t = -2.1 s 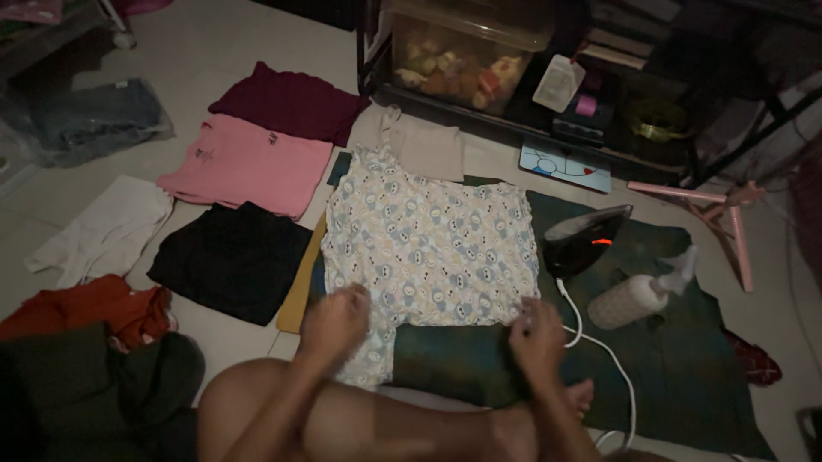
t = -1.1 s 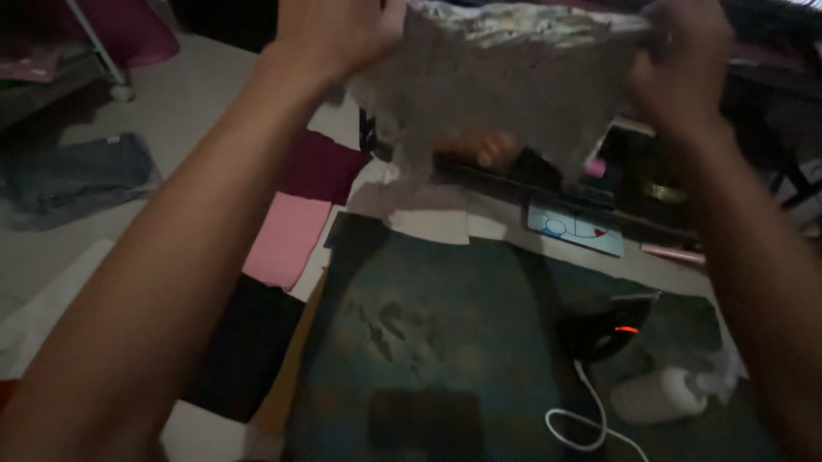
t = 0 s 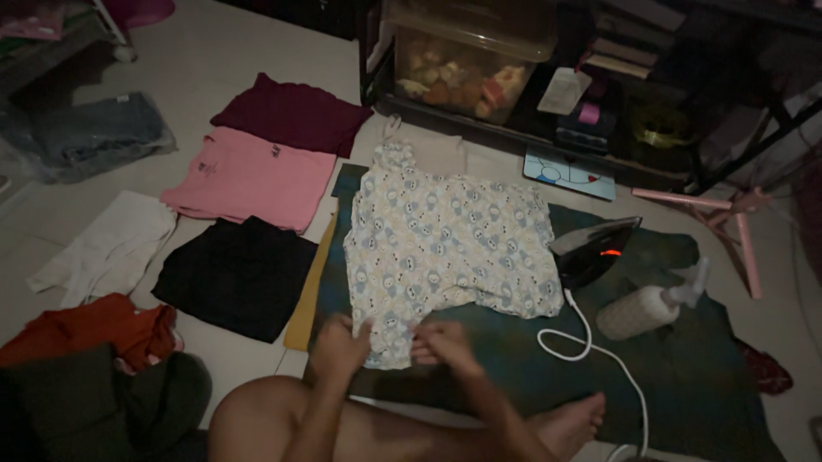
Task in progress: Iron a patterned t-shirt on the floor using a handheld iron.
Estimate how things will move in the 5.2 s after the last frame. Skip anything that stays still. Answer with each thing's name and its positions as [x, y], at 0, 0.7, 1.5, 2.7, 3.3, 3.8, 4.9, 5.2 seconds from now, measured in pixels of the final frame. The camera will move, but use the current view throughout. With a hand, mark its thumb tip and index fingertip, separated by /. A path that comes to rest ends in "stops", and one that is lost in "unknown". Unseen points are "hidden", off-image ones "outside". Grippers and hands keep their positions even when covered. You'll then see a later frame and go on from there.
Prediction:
black corded iron: [593, 253] [593, 253] [593, 253] [593, 253] [588, 233] [520, 258] [402, 344] [403, 342]
left hand: [367, 319]/[353, 322] [366, 364]/[351, 376] [370, 304]/[343, 306] [400, 358]/[406, 322] [357, 328]/[340, 320] [363, 349]/[340, 333] [357, 355]/[346, 334] [373, 352]/[372, 328]
right hand: [418, 324]/[415, 336] [425, 359]/[428, 358] [406, 318]/[415, 283] [439, 360]/[442, 325] [584, 249]/[599, 241] [522, 264]/[537, 251] [380, 360]/[390, 338] [382, 353]/[389, 335]

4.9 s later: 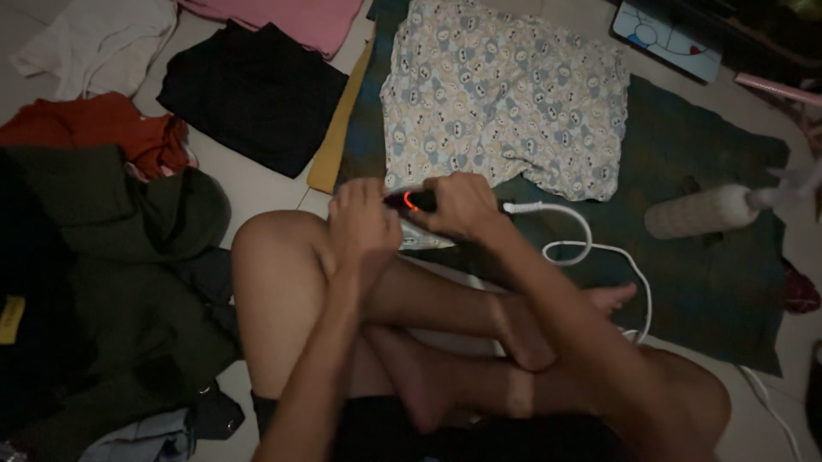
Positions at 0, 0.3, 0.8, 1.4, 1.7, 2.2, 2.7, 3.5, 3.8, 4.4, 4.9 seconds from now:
black corded iron: [443, 208] [444, 208] [439, 217] [428, 222] [444, 234] [449, 206] [501, 235] [717, 136] [712, 144] [734, 153] [734, 153]
left hand: [390, 211]/[381, 187] [410, 211]/[414, 185] [381, 198]/[380, 166] [355, 189]/[351, 165] [353, 185]/[348, 162] [363, 188]/[357, 166] [382, 191]/[376, 167] [435, 236]/[441, 210] [428, 199]/[426, 185] [401, 152]/[386, 159] [375, 154]/[356, 152]
right hand: [415, 221]/[428, 201] [418, 214]/[426, 197] [413, 223]/[430, 205] [402, 217]/[423, 208] [416, 231]/[438, 224] [426, 196]/[451, 191] [493, 216]/[509, 212] [683, 156]/[704, 150] [660, 160]/[671, 159] [596, 211]/[608, 190] [616, 229]/[615, 206]

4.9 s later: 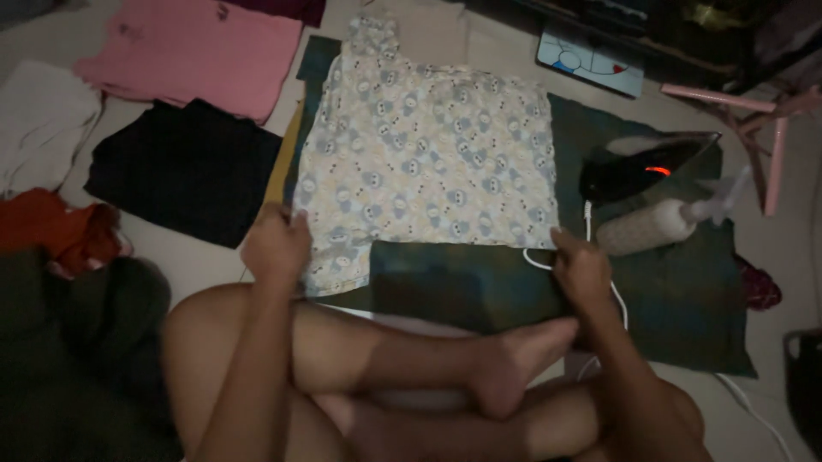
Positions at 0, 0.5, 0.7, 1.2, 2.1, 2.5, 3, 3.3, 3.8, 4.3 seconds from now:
black corded iron: [643, 167] [643, 167] [643, 167] [640, 142] [493, 211] [440, 222] [491, 220] [530, 217] [485, 205] [497, 207]
left hand: [305, 216]/[287, 216] [375, 253]/[383, 244] [387, 255]/[392, 243] [403, 259]/[406, 239] [381, 240]/[373, 242] [334, 221]/[326, 206] [331, 239]/[318, 214] [331, 235]/[320, 212] [334, 235]/[322, 213] [474, 211]/[476, 186]
right hand: [560, 249]/[555, 228] [550, 251]/[552, 245] [566, 232]/[590, 216] [626, 154]/[658, 149] [464, 219]/[478, 205] [408, 224]/[431, 212] [463, 223]/[483, 211] [500, 208]/[522, 206] [471, 212]/[486, 188] [568, 239]/[572, 235]

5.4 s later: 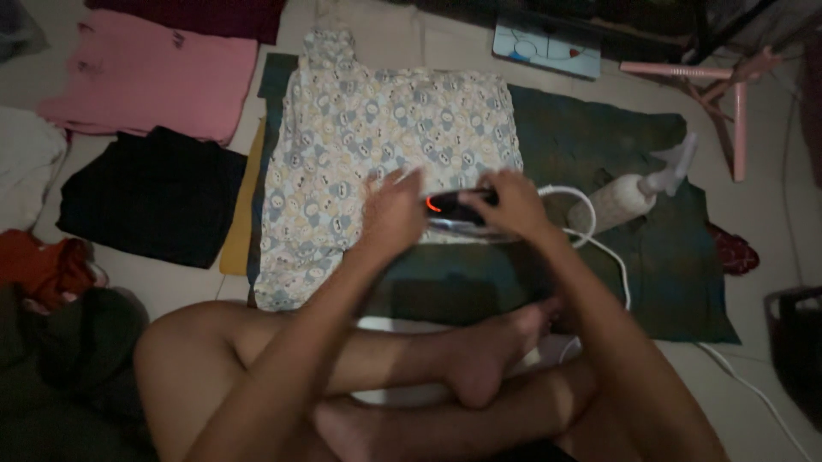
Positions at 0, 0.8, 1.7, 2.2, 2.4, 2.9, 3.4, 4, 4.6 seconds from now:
white cartoon-patterned t-shirt: [390, 154] [390, 154] [390, 154] [390, 154] [390, 154] [390, 154] [390, 154] [389, 160] [387, 178]
black corded iron: [469, 213] [474, 211] [484, 151] [577, 136] [576, 138] [576, 130] [574, 123] stops
left hand: [414, 204]/[416, 174] [282, 229]/[256, 218] [276, 232]/[260, 225] [354, 231]/[341, 206] [357, 237]/[346, 211] [362, 250]/[354, 226] [341, 275]/[336, 246] [305, 293]/[308, 284] [321, 278]/[326, 265]
right hand: [466, 200]/[480, 186] [472, 195]/[494, 187] [505, 144]/[512, 133] [550, 155]/[583, 141] [544, 161]/[558, 158] [542, 158]/[558, 158] [499, 214]/[519, 198] [475, 243]/[470, 234] [497, 244]/[496, 233]

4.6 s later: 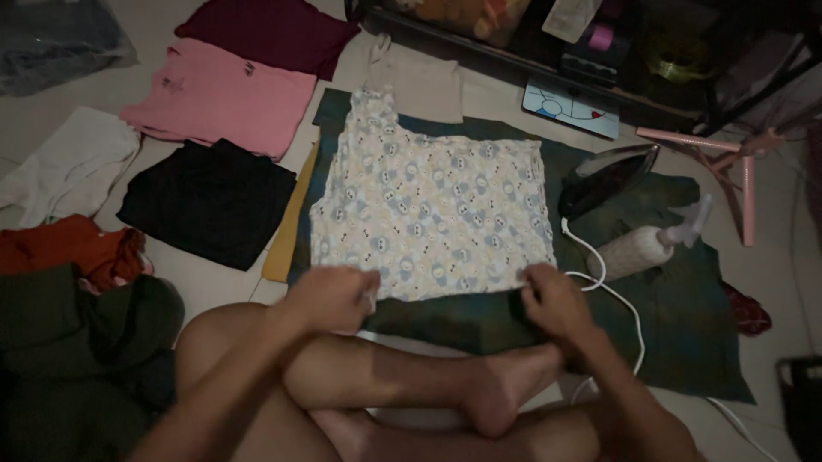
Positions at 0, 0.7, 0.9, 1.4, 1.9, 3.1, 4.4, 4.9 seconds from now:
white cartoon-patterned t-shirt: [430, 216] [435, 188] [436, 191] [428, 214] [427, 225] stops
left hand: [366, 300]/[370, 289] [349, 223]/[328, 210] [342, 226]/[333, 222] [292, 217]/[288, 213] [302, 244]/[293, 231] [314, 242]/[294, 230] [334, 195]/[323, 190] [318, 233]/[315, 222]
right hand: [526, 287]/[525, 276] [556, 255]/[561, 251] [544, 248]/[552, 250] [571, 276]/[572, 274] [548, 305]/[555, 292] [403, 207]/[415, 197] [412, 203]/[421, 193] [446, 246]/[461, 224]

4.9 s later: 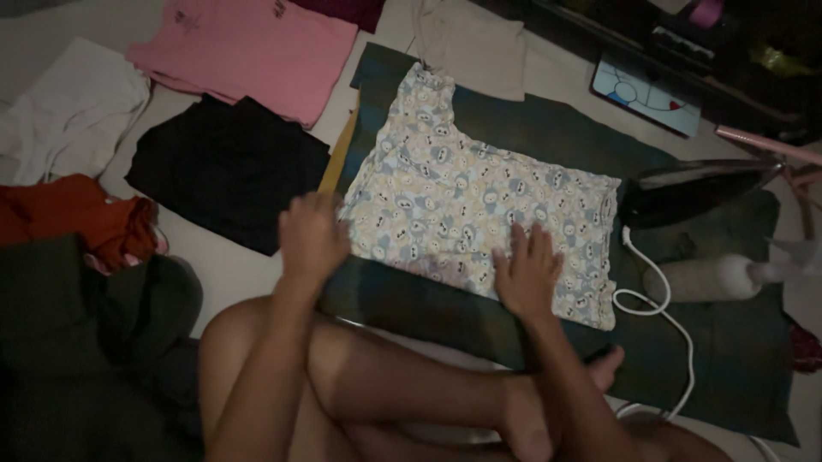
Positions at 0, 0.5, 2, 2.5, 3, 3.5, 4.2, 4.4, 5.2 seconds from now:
black corded iron: [696, 193] [696, 193] [683, 178] [555, 135] [419, 184] [414, 173] [412, 191] [425, 183] [416, 188]
left hand: [346, 228]/[344, 214] [431, 256]/[423, 206] [345, 203]/[315, 189] [339, 211]/[314, 204] [331, 220]/[316, 212] [329, 211]/[319, 206] [332, 197]/[317, 208] [333, 208]/[320, 206] [325, 205]/[315, 210]
right hand: [494, 251]/[513, 226] [531, 263]/[561, 239] [637, 202]/[667, 197] [547, 132]/[563, 146] [389, 169]/[423, 172] [390, 156]/[427, 167] [387, 172]/[422, 179] stops

